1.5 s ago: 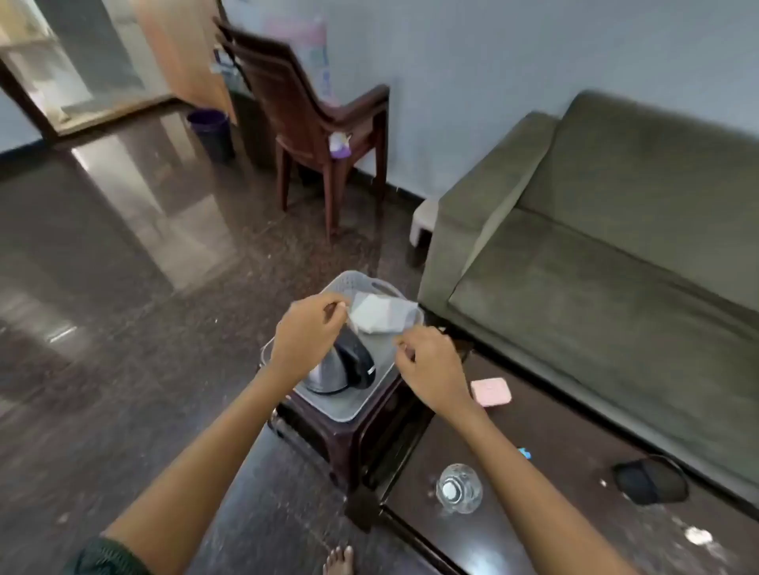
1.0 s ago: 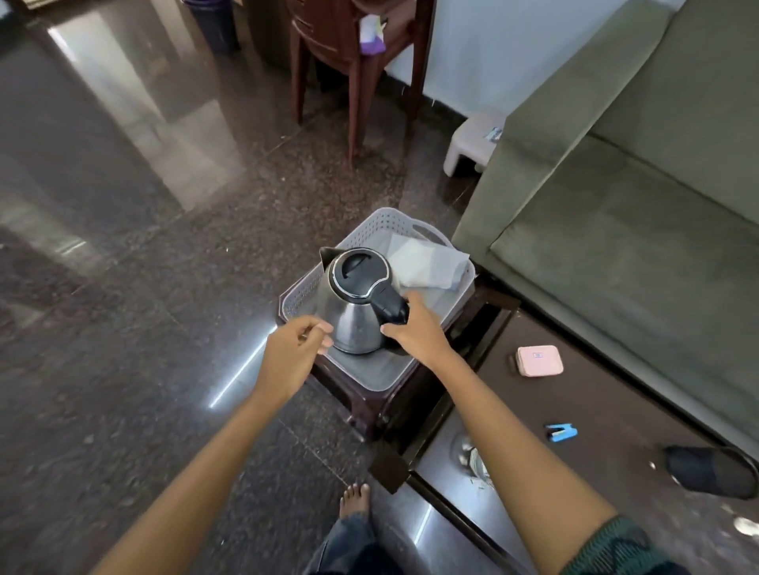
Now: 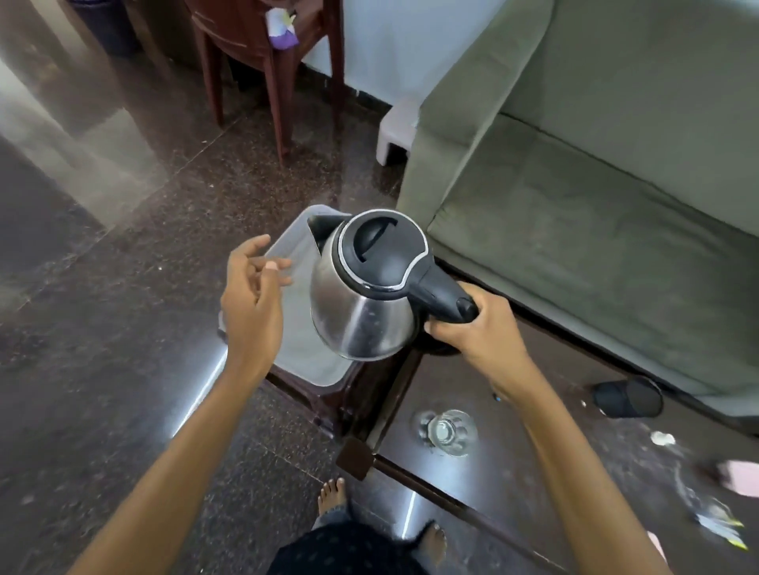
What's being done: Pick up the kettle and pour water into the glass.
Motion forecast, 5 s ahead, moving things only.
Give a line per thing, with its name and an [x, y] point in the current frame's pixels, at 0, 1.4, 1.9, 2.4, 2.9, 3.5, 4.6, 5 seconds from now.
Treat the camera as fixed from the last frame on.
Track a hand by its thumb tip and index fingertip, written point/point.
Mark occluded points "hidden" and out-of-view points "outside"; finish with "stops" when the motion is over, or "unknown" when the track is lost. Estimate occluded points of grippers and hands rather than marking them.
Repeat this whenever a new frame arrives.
steel electric kettle with black handle: [374, 285] [554, 473] stops
left hand: [268, 263]/[272, 239] [461, 462]/[447, 402] [459, 458]/[450, 403] stops
right hand: [427, 326]/[440, 316] [564, 492]/[576, 484] [555, 482]/[572, 481] [550, 477]/[569, 479] [545, 473]/[575, 481] [545, 472]/[569, 478] stops

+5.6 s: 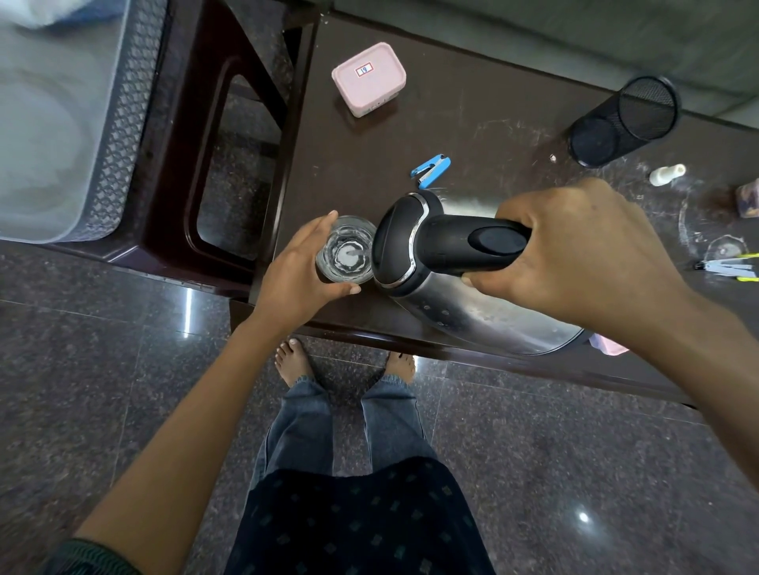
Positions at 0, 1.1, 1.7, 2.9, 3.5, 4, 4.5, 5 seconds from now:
steel electric kettle with black handle: [460, 266] [457, 262] [458, 265] [454, 266] [455, 269] [448, 269] [450, 269] [442, 272]
right hand: [467, 269]/[517, 264] [464, 269]/[499, 253] [463, 268]/[499, 255] [456, 263]/[488, 246] [461, 268]/[492, 252] [452, 266]/[482, 247] [452, 266]/[487, 248] [444, 266]/[479, 251]

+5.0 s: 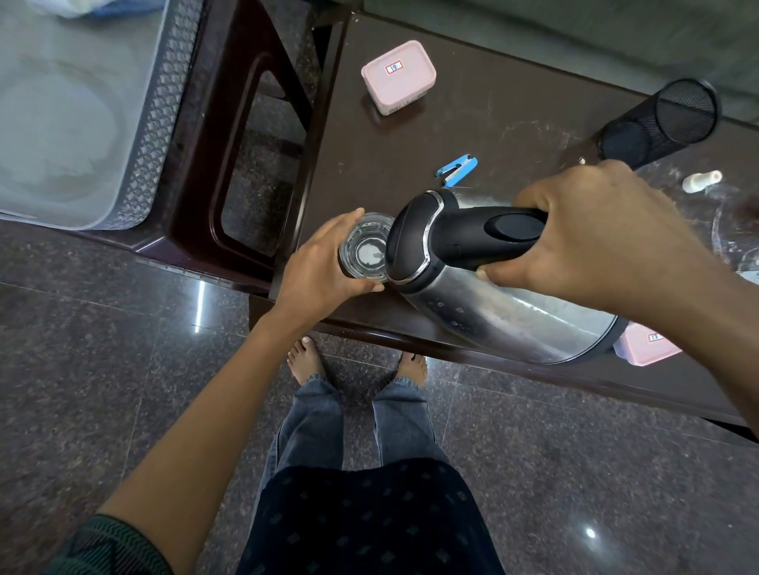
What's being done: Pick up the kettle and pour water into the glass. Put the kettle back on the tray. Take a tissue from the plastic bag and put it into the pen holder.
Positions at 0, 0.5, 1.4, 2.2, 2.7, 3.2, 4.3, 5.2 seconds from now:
steel electric kettle with black handle: [484, 270] [488, 269] [361, 131] outside [51, 124] stops
clear plastic bag with blue zip: [93, 8] [93, 8] [93, 8] [93, 8] [93, 8] [93, 8] [509, 91] [513, 234]
left hand: [381, 288]/[360, 208] [384, 287]/[360, 205] [48, 55]/[117, 40] outside outside outside outside [514, 180]/[516, 151]
right hand: [480, 265]/[520, 250] [518, 273]/[575, 264] outside outside outside outside [621, 71]/[616, 60] [587, 218]/[603, 203]

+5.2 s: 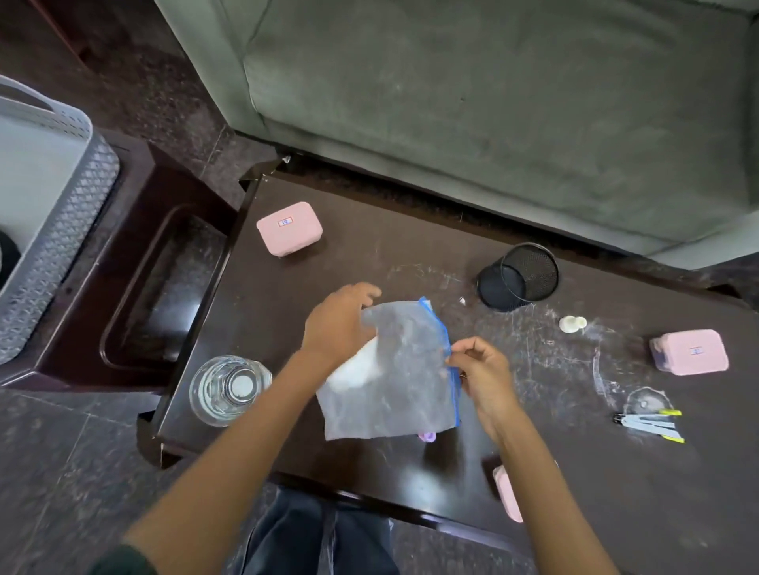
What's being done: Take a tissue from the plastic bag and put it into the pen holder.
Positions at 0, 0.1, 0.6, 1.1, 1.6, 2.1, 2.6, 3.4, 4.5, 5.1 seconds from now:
clear plastic bag with blue zip: [389, 370] [389, 373] [374, 377] [372, 377] [352, 370] [346, 366] [352, 372] stops
white tissue: hidden hidden hidden hidden [329, 346] [434, 389] [461, 371] [453, 341] [465, 341] [483, 310]
left hand: [373, 328]/[378, 301] [383, 329]/[388, 321] [415, 362]/[415, 367] [401, 369]/[406, 365] [391, 379]/[397, 376] [393, 372]/[393, 368] [432, 376]/[447, 334] [440, 340]/[437, 340] [441, 318]/[459, 323] [475, 330]/[473, 307]
right hand: [446, 364]/[450, 355] [450, 368]/[455, 360] [442, 376]/[434, 361] [411, 373]/[394, 378] [399, 360]/[390, 368] [472, 386]/[486, 398] [493, 381]/[523, 399] [445, 347]/[442, 347] [481, 335]/[471, 344] [496, 312]/[467, 307]

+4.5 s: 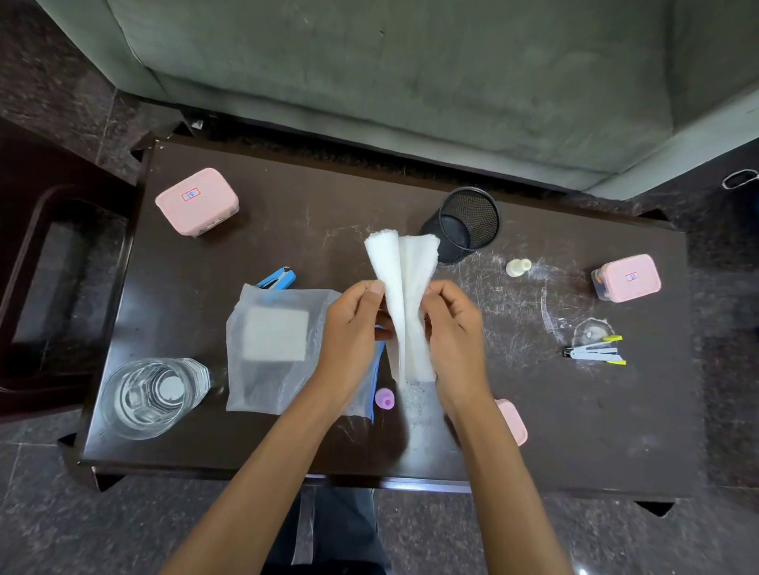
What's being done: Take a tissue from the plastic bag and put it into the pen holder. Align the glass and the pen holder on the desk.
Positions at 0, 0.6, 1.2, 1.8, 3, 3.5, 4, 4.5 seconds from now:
clear drinking glass: [154, 396] [154, 396] [154, 396] [154, 396] [154, 396] [154, 396] [160, 395] [268, 406]
clear plastic bag with blue zip: [299, 351] [299, 351] [299, 351] [299, 351] [301, 364] [261, 298] stops
white tissue: [403, 302] [418, 266] [439, 270] [513, 210] [512, 264] stops
left hand: [376, 280]/[397, 283] [414, 288]/[408, 263] [398, 265]/[390, 252] [366, 257]/[387, 239] [262, 279]/[254, 261] [177, 283]/[185, 266] [167, 443]/[177, 363] [247, 478]/[279, 377]
right hand: [422, 293]/[411, 304] [434, 266]/[405, 265] [484, 268]/[480, 239] [594, 194]/[561, 167] [350, 345]/[365, 296] [321, 281]/[335, 238] [312, 280]/[345, 252] [366, 312]/[389, 280]

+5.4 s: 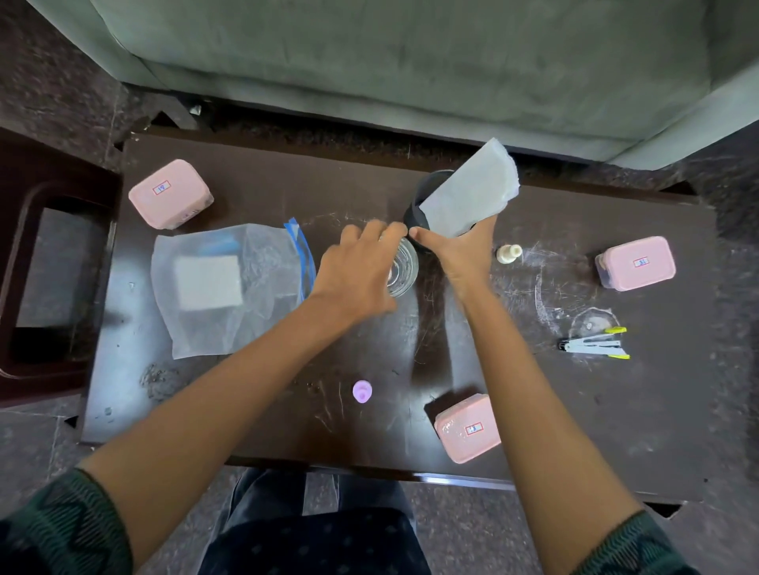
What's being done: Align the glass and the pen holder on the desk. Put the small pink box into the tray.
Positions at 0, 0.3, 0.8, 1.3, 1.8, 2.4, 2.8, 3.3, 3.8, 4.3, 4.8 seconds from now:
black mesh pen holder: [436, 206] [458, 260] [455, 268] [450, 270] [450, 270] [450, 270] [450, 270] [450, 270] hidden hidden hidden
small pink box: [468, 428] [468, 428] [468, 428] [468, 428] [484, 424] [601, 303] [703, 304] outside outside outside outside
small pink box: [636, 263] [636, 263] [636, 263] [636, 263] [636, 263] [622, 255] [665, 229] [313, 74] outside outside outside
left hand: [387, 298]/[396, 232] [391, 298]/[406, 224] [393, 303]/[377, 222] [399, 333]/[417, 299] [491, 450]/[503, 385] [602, 335]/[609, 253] [750, 355]/[697, 221] [84, 120]/outside outside outside outside
right hand: [408, 228]/[473, 197] [431, 281]/[483, 247] [427, 290]/[478, 257] [467, 361]/[490, 326] [534, 379]/[540, 359] [595, 263]/[677, 230] [631, 241]/[735, 204] [184, 99]/outside outside outside outside

